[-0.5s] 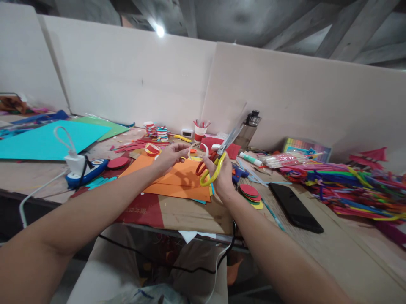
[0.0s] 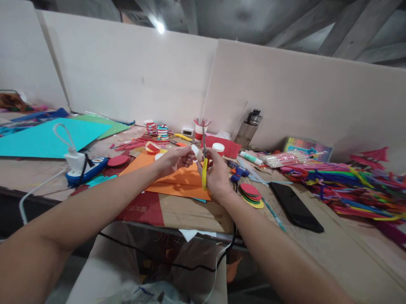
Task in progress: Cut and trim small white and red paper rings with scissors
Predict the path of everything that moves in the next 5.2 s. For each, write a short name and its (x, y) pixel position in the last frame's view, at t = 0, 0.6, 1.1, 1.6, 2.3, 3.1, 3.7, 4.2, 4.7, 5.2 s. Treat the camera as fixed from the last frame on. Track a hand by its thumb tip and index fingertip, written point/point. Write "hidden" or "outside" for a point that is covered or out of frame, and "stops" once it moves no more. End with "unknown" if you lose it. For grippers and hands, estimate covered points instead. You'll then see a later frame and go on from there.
yellow and red handled scissors: (205, 157) (222, 152) (216, 155) (212, 160) (209, 157) (210, 157) (210, 157) (202, 161) (200, 162) (199, 162)
white paper ring: (197, 153) (197, 149) (200, 159) (197, 160) (184, 146) (185, 151) (183, 150) stops
left hand: (194, 148)/(195, 155) (193, 149)/(192, 151) (192, 149)/(192, 155) (197, 157)/(197, 150) (188, 152)/(186, 151) (184, 155)/(185, 156) (194, 149)/(188, 153) (189, 144)/(186, 148) stops
right hand: (199, 163)/(200, 150) (209, 153)/(216, 145) (203, 158)/(210, 152) (198, 162)/(202, 156) (197, 161)/(200, 153) (196, 161)/(204, 152) (200, 155)/(202, 154) (193, 162)/(197, 164) (191, 164)/(197, 169) (191, 164)/(198, 171)

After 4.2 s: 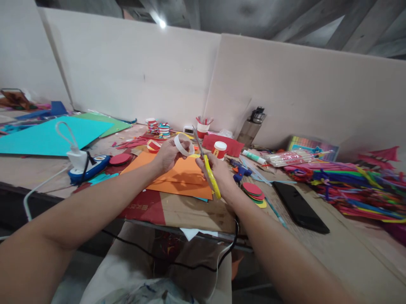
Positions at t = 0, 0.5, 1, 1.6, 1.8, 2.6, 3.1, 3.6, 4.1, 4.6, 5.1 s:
right hand: (195, 161)/(198, 163) (193, 163)/(199, 168) stops

